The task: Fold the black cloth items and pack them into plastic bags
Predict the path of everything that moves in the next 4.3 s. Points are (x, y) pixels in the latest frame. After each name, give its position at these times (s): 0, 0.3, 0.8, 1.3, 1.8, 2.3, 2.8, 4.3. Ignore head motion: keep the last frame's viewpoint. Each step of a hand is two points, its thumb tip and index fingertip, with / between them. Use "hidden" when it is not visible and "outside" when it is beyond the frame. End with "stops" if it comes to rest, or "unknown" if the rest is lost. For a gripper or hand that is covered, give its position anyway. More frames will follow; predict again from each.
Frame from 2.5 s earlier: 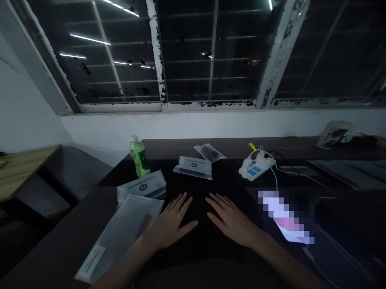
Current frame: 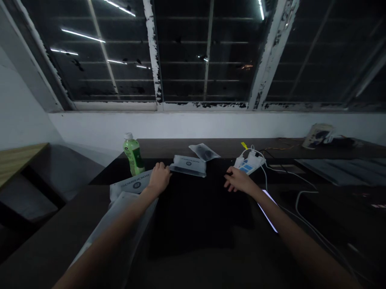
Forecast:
black cloth garment: (198, 210) (197, 198) (196, 204) (191, 198) (205, 188) (220, 200) stops
frosted ROCKBROS zip bag: hidden hidden hidden (214, 214) (218, 229) (213, 242) (218, 258) (189, 264)
left hand: (171, 173)/(170, 172) (171, 163)/(166, 159) (185, 251)/(187, 256) (207, 227)/(209, 206) (204, 226)/(216, 218) (209, 212)/(211, 213) (189, 215)/(190, 226) (185, 198)/(187, 197)
right hand: (226, 176)/(224, 174) (226, 174)/(225, 169) (227, 230)/(219, 226) (212, 180)/(209, 180) (214, 182)/(213, 174) (243, 215)/(234, 217) (253, 235)/(244, 237) (240, 284)/outside

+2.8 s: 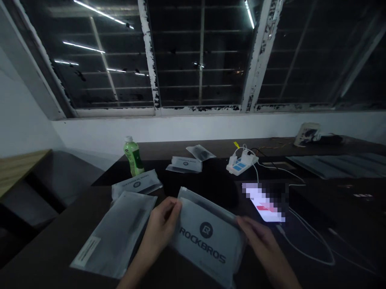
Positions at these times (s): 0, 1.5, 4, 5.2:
black cloth garment: (206, 183) (206, 183) (198, 211) (200, 221)
frosted ROCKBROS zip bag: (206, 237) (182, 244) hidden (94, 249)
left hand: (183, 204)/(184, 213) (180, 190)/(182, 190) unknown
right hand: (238, 218)/(232, 222) (226, 258)/(220, 265) (223, 213)/(219, 218) (248, 248)/(236, 237)

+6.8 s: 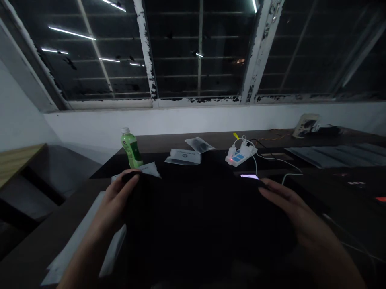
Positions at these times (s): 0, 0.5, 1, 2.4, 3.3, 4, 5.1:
black cloth garment: (199, 229) (195, 222) (193, 206) (189, 221) (185, 205) stops
frosted ROCKBROS zip bag: (144, 170) (144, 170) (144, 170) (144, 170) (131, 177) (151, 150) (185, 169)
left hand: (141, 177)/(141, 173) (163, 176)/(163, 173) (174, 168)/(172, 164) (160, 159)/(158, 160) (142, 182)/(144, 175) (153, 148)/(153, 148) (201, 170)/(203, 174)
right hand: (257, 188)/(253, 181) (231, 178)/(231, 182) (211, 164)/(213, 163) (231, 172)/(235, 177) (207, 195)/(210, 184) (207, 197)/(209, 185) (213, 172)/(211, 178)

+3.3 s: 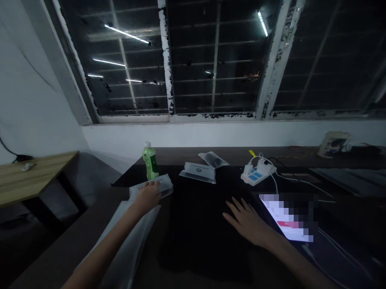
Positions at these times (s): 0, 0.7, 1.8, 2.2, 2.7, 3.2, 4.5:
frosted ROCKBROS zip bag: (152, 189) (171, 165) (205, 187) (197, 195) (206, 195) (207, 182) (202, 207)
left hand: (161, 194)/(162, 187) (173, 162)/(172, 162) (220, 188)/(222, 192) (173, 181)/(179, 182) (179, 182)/(185, 180) (178, 184)/(183, 182) (166, 186)/(174, 198)
right hand: (224, 214)/(227, 202) (225, 216)/(226, 203) (233, 191)/(231, 197) (255, 180)/(251, 180) (233, 190)/(222, 191) (235, 183)/(227, 179) (221, 193)/(208, 189)

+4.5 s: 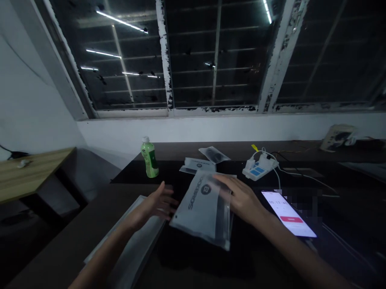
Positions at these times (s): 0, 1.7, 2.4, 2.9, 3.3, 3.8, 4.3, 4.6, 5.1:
black cloth garment: (208, 255) (208, 255) (208, 255) (208, 223) (215, 228) (212, 227) (232, 221) (220, 243) (220, 223)
frosted ROCKBROS zip bag: (205, 206) (126, 226) (113, 221) stops
left hand: (166, 183)/(175, 195) (133, 212)/(130, 202) (204, 237)/(196, 223) (176, 241)/(173, 225) (187, 247)/(187, 235) (175, 212)/(177, 208) unknown
right hand: (224, 190)/(210, 186) (233, 191)/(228, 187) (222, 202)/(221, 207) (211, 247)/(208, 233) (269, 194)/(270, 197) (250, 195)/(246, 194) (289, 164)/(281, 164) (257, 168)/(254, 171) (220, 196)/(222, 193)

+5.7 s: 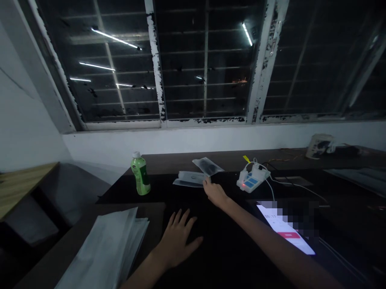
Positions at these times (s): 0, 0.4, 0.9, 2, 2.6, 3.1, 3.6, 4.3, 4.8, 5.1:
black cloth garment: (211, 241) (211, 241) (211, 241) (211, 241) (211, 241) (211, 241) (211, 241) (204, 250) (209, 248) (210, 242)
frosted ROCKBROS zip bag: (193, 182) (192, 180) (196, 229) (208, 222) (204, 237) (163, 245) (99, 271) (102, 262) stops
left hand: (202, 240)/(198, 219) (192, 219)/(190, 205) (198, 218)/(195, 199) (176, 220)/(185, 218) (167, 217)/(174, 209) (147, 236)/(139, 254) (94, 243)/(90, 239) outside (171, 230)/(170, 226) (166, 216)/(169, 215)

